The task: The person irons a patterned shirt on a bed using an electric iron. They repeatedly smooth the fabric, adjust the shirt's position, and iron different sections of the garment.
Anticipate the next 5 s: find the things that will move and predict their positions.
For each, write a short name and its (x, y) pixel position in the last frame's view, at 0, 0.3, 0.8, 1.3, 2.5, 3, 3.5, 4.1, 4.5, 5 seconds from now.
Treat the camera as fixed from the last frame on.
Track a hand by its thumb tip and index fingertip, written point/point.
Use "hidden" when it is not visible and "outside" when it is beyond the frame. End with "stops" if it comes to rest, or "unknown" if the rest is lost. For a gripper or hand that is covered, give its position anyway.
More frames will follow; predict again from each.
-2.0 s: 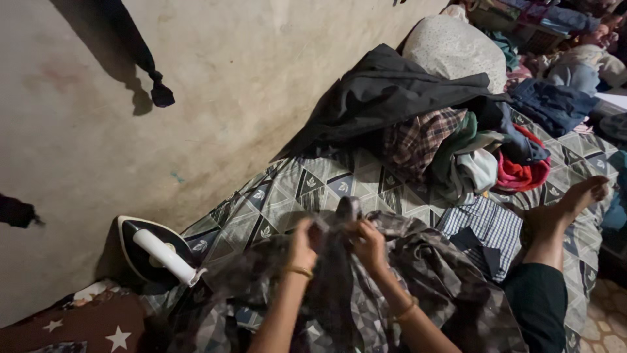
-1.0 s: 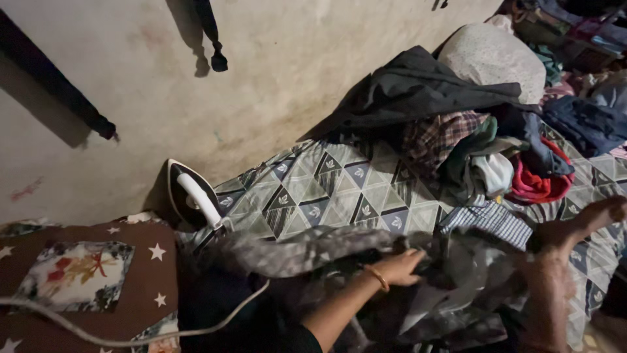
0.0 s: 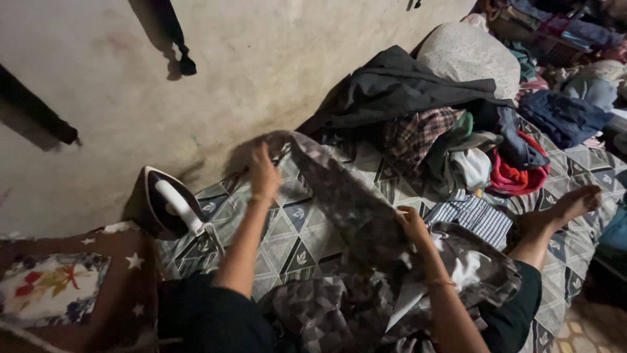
gray-brown patterned shirt: (377, 270) (384, 277) (365, 284) (369, 270) (384, 265) (407, 263) (405, 261) (351, 271) (355, 292) (344, 296)
left hand: (273, 167)/(262, 145) (352, 285)/(341, 276) (337, 245)/(328, 241) (339, 187)/(341, 187) (334, 179)/(336, 180) (315, 155)/(315, 157) (313, 109)/(319, 109) (292, 220)/(285, 209) (311, 245)/(296, 226) (322, 259)/(295, 243)
right hand: (397, 211)/(399, 206) (401, 226)/(410, 217) (373, 228)/(375, 225) (368, 233)/(371, 232) (394, 240)/(395, 238) (438, 233)/(443, 230) (422, 237)/(428, 235) (361, 254)/(360, 242) (372, 301)/(373, 297) (351, 246)/(358, 249)

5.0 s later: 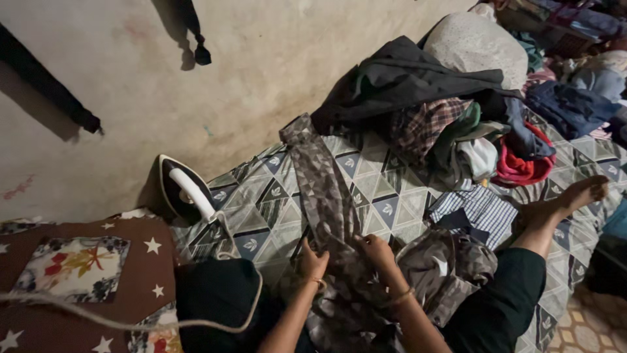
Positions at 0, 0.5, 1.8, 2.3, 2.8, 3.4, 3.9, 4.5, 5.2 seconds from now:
black and white electric iron: (188, 191) (188, 191) (185, 185) (346, 223) (335, 234) (320, 234) (324, 218) (357, 195) (344, 177)
left hand: (329, 248)/(302, 232) (323, 247)/(321, 254) (205, 186)/(184, 183) (361, 218)/(348, 211) (291, 193)/(287, 189) (269, 187)/(268, 188) (281, 191)/(280, 190) (281, 188)/(280, 187) (276, 184)/(276, 185)
right hand: (358, 235)/(365, 238) (371, 229)/(373, 233) (379, 253)/(378, 247) (395, 269)/(395, 260) (329, 219)/(333, 216) (314, 225)/(321, 233) (319, 210)/(324, 212) (352, 185)/(360, 194) (340, 165)/(348, 172)

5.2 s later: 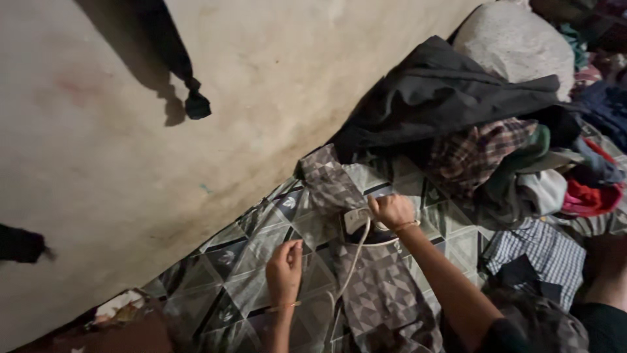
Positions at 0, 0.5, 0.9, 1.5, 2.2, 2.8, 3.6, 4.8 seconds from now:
gray-brown patterned shirt: (392, 314) (392, 314) (392, 314) (392, 314) (387, 323) outside outside outside
black and white electric iron: (378, 222) (325, 238) (391, 238) (395, 277) (440, 269) (489, 268) (360, 286) (342, 215)
left hand: (299, 244)/(298, 242) (283, 241)/(282, 241) (291, 238)/(289, 237) (285, 242)/(284, 242) (343, 330)/(367, 291) outside (274, 222)/(279, 220) (269, 237)/(289, 237)
right hand: (368, 201)/(376, 207) (313, 218)/(324, 223) (381, 215)/(388, 222) (385, 259)/(396, 262) (442, 249)/(456, 253) (495, 262)/(491, 254) (359, 282)/(364, 259) (340, 200)/(348, 183)

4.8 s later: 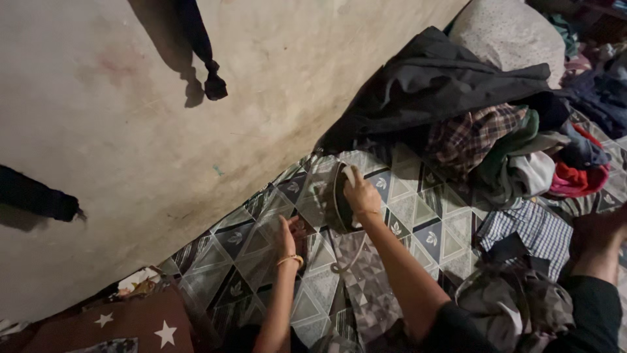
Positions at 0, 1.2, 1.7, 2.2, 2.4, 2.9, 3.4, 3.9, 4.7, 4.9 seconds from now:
black and white electric iron: (349, 196) (360, 265) (334, 221) (365, 258) (348, 208) (383, 257) (369, 198) (386, 260) stops
left hand: (279, 216)/(297, 218) (284, 213)/(301, 214) (283, 212)/(300, 212) (286, 212)/(302, 214) (287, 212)/(302, 214) (295, 212)/(309, 216) (295, 212)/(306, 216) (328, 209)/(323, 207) (339, 184)/(337, 181) (341, 183)/(334, 184)
right hand: (347, 181)/(354, 165) (358, 262)/(366, 236) (329, 210)/(334, 190) (365, 255)/(373, 231) (349, 197)/(355, 181) (382, 250)/(392, 230) (369, 187)/(378, 172) (385, 250)/(394, 230) (384, 259)/(394, 237) (384, 258)/(393, 237)

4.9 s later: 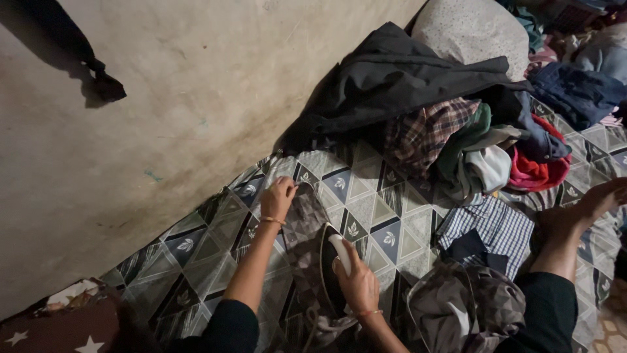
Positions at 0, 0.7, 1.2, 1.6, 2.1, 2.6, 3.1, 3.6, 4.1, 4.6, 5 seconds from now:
gray-brown patterned shirt: (328, 319) (331, 324) (331, 325) (330, 321) (329, 319) (332, 315) (350, 321) stops
black and white electric iron: (339, 267) (338, 264) (338, 264) (339, 265) (339, 265) (333, 255) (303, 215) (300, 191) (319, 290) (252, 236) (149, 245)
left hand: (296, 187)/(289, 188) (320, 209)/(325, 201) (320, 197)/(321, 198) (317, 183)/(313, 171) (302, 200)/(306, 196) (308, 187)/(289, 174) (246, 238)/(238, 233) (262, 241)/(245, 225) (293, 253)/(285, 262) (272, 247)/(269, 240) (182, 234)/(179, 231)
right hand: (335, 261)/(345, 239) (335, 261)/(345, 238) (334, 260)/(344, 237) (335, 261)/(345, 238) (335, 259)/(344, 237) (333, 254)/(336, 231) (296, 201)/(303, 182) (300, 179)/(307, 160) (319, 280)/(323, 255) (302, 284)/(311, 257) (351, 285)/(360, 262)

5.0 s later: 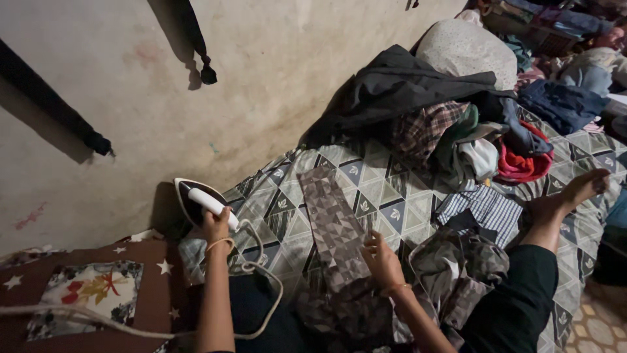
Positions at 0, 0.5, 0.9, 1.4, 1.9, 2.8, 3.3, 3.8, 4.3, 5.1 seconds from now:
gray-brown patterned shirt: (362, 299) (362, 299) (389, 307) (375, 275) (361, 249) (362, 246) (351, 264) (373, 302) (370, 291) (364, 288)
left hand: (228, 203)/(223, 202) (228, 199)/(210, 195) (374, 264)/(378, 254) (298, 190)/(292, 186) (284, 197)/(273, 188) (350, 199)/(329, 175) (325, 232)/(320, 236) (350, 332)/(339, 329) (358, 231)/(342, 232) (351, 224)/(348, 229)
right hand: (363, 249)/(371, 232) (376, 254)/(383, 235) (448, 253)/(466, 253) (454, 179)/(456, 175) (396, 173)/(395, 158) (451, 242)/(464, 243) (503, 216)/(506, 211) (415, 132)/(413, 121) (402, 222)/(399, 224) (392, 223)/(380, 226)

